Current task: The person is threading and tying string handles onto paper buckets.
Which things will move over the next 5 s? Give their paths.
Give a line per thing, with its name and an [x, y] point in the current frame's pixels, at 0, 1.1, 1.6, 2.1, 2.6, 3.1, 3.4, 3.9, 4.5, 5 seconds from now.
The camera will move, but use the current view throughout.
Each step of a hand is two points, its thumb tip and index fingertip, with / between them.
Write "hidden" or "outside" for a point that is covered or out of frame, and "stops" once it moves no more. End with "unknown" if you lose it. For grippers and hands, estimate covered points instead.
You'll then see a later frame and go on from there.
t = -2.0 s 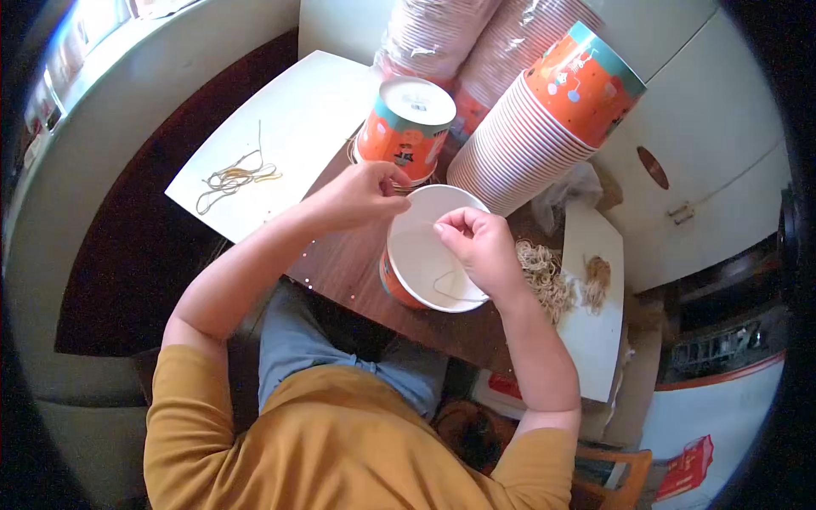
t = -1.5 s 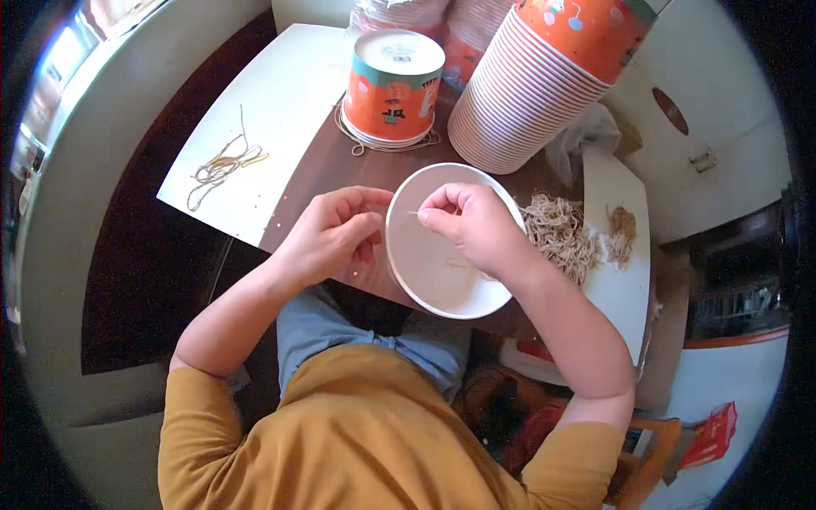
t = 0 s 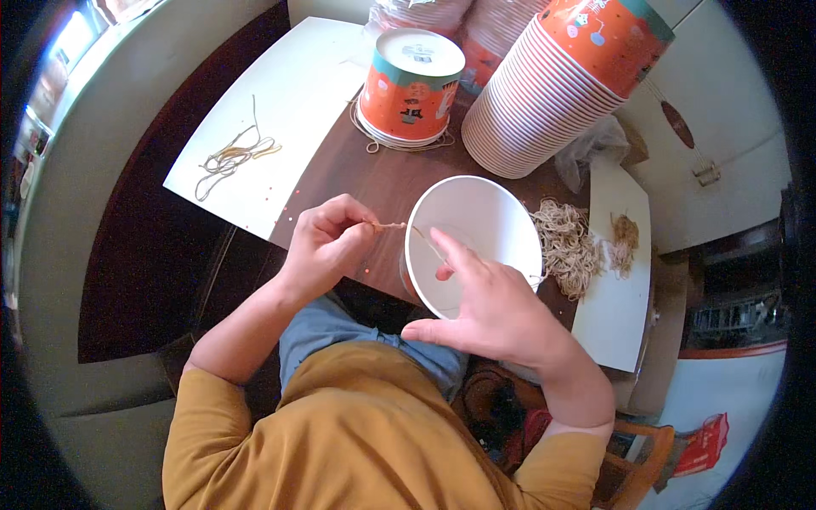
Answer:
orange paper bucket: [469, 246] [463, 209] [475, 268] [464, 229] [457, 235] [456, 240] [459, 234] [368, 181] [401, 183] [406, 185]
beige string handle: [428, 244] [454, 252] [425, 261] [405, 241] [407, 259] [409, 291] [410, 277] [335, 224] [390, 216] [392, 215]
left hand: [365, 227]/[371, 228] [383, 249]/[379, 260] [413, 262]/[423, 251] [392, 245]/[402, 249] [395, 249]/[404, 250] [393, 296]/[398, 286] [381, 286]/[390, 282] [359, 260]/[357, 255] [375, 261]/[373, 256] [377, 261]/[375, 253]
right hand: [412, 322]/[439, 226] [482, 270]/[489, 260] [403, 241]/[408, 228] [410, 268]/[408, 241] [476, 363]/[477, 340] [427, 318]/[435, 314] [415, 313]/[420, 309] [375, 267]/[363, 250] [408, 253]/[396, 248] [407, 255]/[395, 251]

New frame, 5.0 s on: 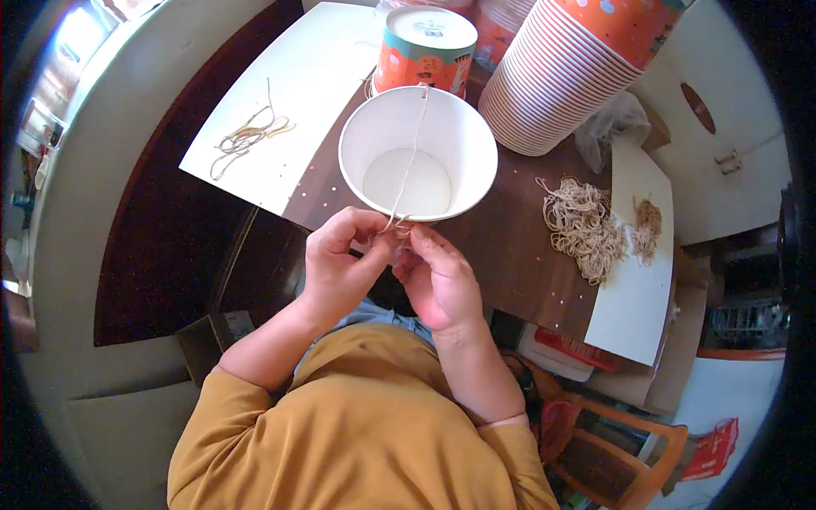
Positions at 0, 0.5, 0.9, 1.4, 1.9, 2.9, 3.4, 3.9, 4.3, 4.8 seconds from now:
beige string handle: [404, 186] [406, 189] [408, 192] [405, 209] [405, 204] [406, 204] [410, 197] [415, 206] stops
left hand: [389, 234]/[386, 225] [404, 239]/[398, 224] [398, 240]/[394, 228] [395, 251]/[389, 228] [395, 247]/[408, 235] [387, 250]/[385, 250] [394, 246]/[414, 220] [394, 253]/[397, 247] [404, 251]/[413, 241] [395, 277]/[394, 243]
right hand: [420, 228]/[407, 223] [425, 234]/[412, 225] [419, 232]/[409, 224] [427, 230]/[414, 226] [429, 230]/[419, 229] [424, 231]/[413, 229] [435, 232]/[424, 232] [441, 229]/[430, 228] [435, 231]/[426, 236] [440, 228]/[432, 233]

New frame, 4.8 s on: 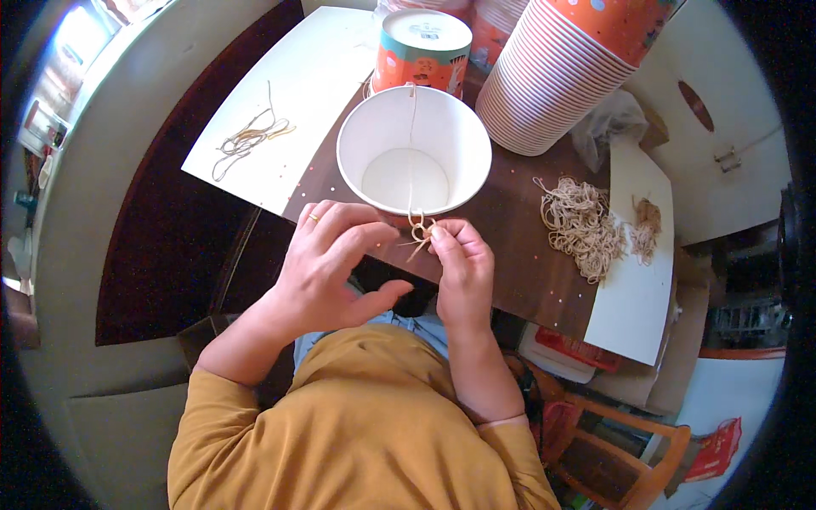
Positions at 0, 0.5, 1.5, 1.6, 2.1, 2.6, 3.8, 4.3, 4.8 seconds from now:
beige string handle: [411, 204] [406, 191] [394, 186] [393, 186] [389, 186] [388, 187] [384, 181] [384, 178] [382, 173]
left hand: [391, 274]/[390, 239] [402, 245]/[412, 234] [396, 255]/[413, 234] [395, 251]/[412, 229] [400, 258]/[410, 232] [401, 252]/[404, 234] [381, 249]/[397, 226] [381, 246]/[395, 229] [389, 238]/[405, 215]
right hand: [436, 226]/[428, 231] [441, 231]/[430, 231] [437, 229]/[428, 231] [437, 229]/[425, 231] [438, 229]/[426, 231] [447, 232]/[438, 228] [457, 227]/[443, 227] [419, 239]/[434, 216] [417, 248]/[416, 239]

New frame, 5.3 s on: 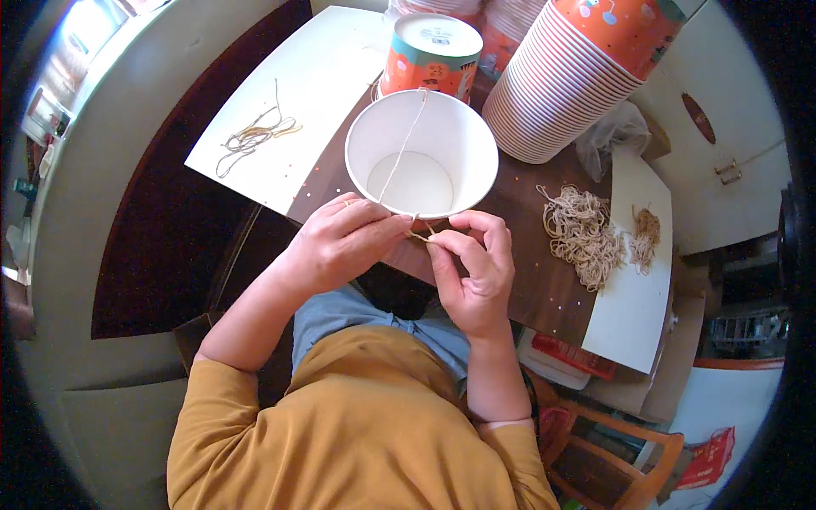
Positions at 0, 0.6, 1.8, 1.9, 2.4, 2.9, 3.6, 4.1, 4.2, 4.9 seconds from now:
orange paper bucket: [421, 158] [420, 156] [419, 155] [419, 156] [409, 158] [394, 184] [430, 154] [444, 130] [430, 112] [412, 21]
beige string handle: [389, 180] [389, 177] [395, 179] [384, 201] [372, 183] [389, 247] [368, 167] [372, 172] [379, 165] [430, 117]
left hand: [390, 239]/[407, 220] [388, 238]/[402, 220] [393, 240]/[405, 228] [383, 235]/[393, 224] [372, 246]/[383, 228] [352, 237]/[372, 205] [361, 202]/[367, 186] [324, 199]/[332, 181] [343, 206]/[359, 177] [376, 77]/[405, 80]
right hand: [434, 247]/[438, 237] [425, 243]/[431, 234] [419, 243]/[425, 237] [424, 237]/[427, 233] [417, 252]/[427, 219] [420, 260]/[425, 255] [478, 206]/[493, 182] [492, 167]/[489, 127] [443, 199]/[434, 165] [439, 5]/outside

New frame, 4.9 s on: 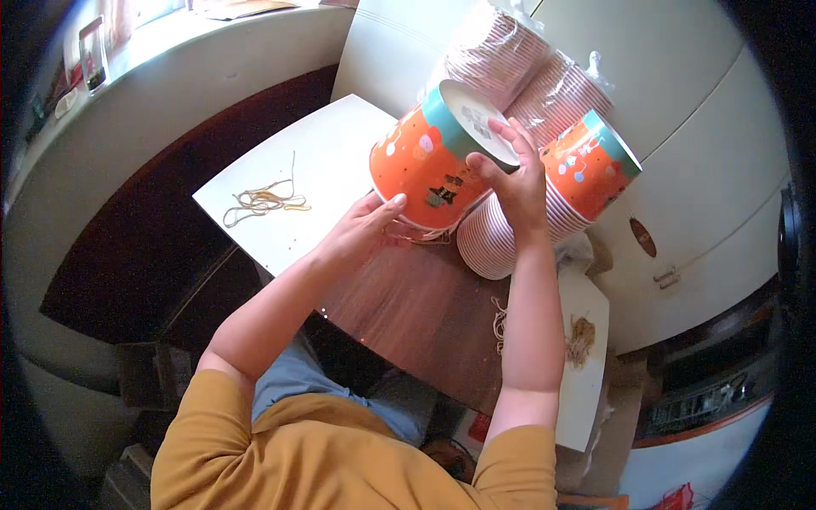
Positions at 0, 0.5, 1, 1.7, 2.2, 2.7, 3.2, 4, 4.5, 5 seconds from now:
orange paper bucket: [440, 159] [430, 183] stops
orange paper bucket: [590, 163] [590, 163] [584, 162] [667, 109] [475, 291] [441, 307] [456, 307] stops
beige string handle: [431, 237] [399, 233] [399, 233] hidden hidden hidden hidden hidden hidden hidden
beige string handle: hidden hidden hidden hidden hidden [500, 315] [567, 276] [586, 282] [567, 328] [465, 358]
left hand: [401, 196]/[417, 200] [406, 249]/[406, 248] [405, 243]/[403, 236] [565, 216]/[548, 149] [451, 263]/[470, 245] [408, 269]/[414, 239] [556, 291]/[560, 264] [548, 315]/[541, 294] [493, 331]/[482, 335] [483, 346]/[459, 349]
right hand: [468, 161]/[496, 126] [441, 181]/[463, 159] [590, 153]/[632, 145] [708, 101]/[716, 110] [515, 333]/[508, 321] [494, 298]/[500, 296] [585, 262]/[584, 258] [615, 276]/[608, 266] [647, 307]/[644, 306] [518, 349]/[557, 299]

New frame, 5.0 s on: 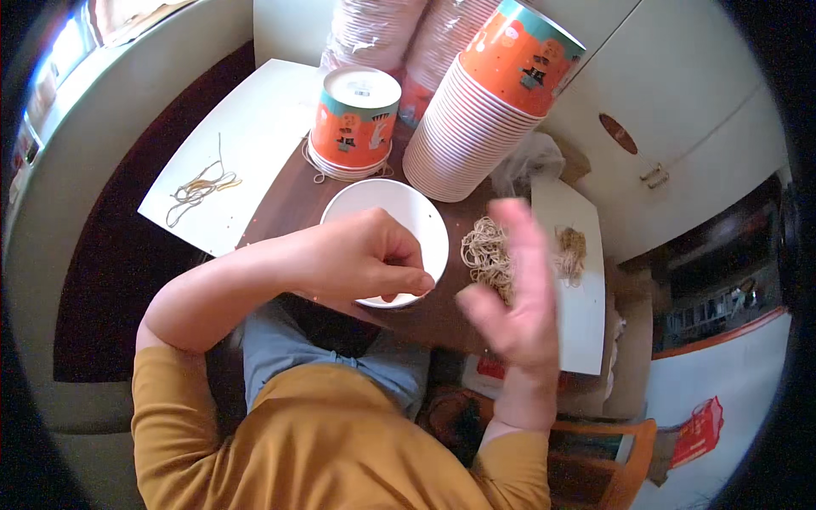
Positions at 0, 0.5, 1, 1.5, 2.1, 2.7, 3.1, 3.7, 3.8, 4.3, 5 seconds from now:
orange paper bucket: [384, 240] [384, 240] [384, 240] [384, 240] [386, 251] [416, 263] [415, 265] [417, 237] [410, 235] [402, 216] [396, 231]
beige string handle: [411, 301] [402, 329] [401, 325] [400, 324] [429, 320] [381, 244] [385, 246] [390, 249] [380, 253] [376, 259] [366, 298]
left hand: [427, 284]/[404, 291] [407, 263]/[403, 282] [402, 272]/[399, 281] [405, 286]/[397, 295] [409, 204]/[406, 194] [347, 233]/[351, 228] [351, 236]/[358, 225] [341, 235]/[342, 232] [332, 240]/[334, 241] [350, 252]/[360, 252] [349, 307]/[364, 287]
right hand: [478, 280]/[515, 212] [409, 278]/[411, 246] [411, 283]/[416, 269] [415, 291]/[417, 284] [455, 265]/[457, 262] [379, 244]/[378, 248] [373, 236]/[373, 244] [378, 275]/[393, 226] [385, 312]/[404, 232] [388, 277]/[394, 253] [366, 306]/[378, 285]

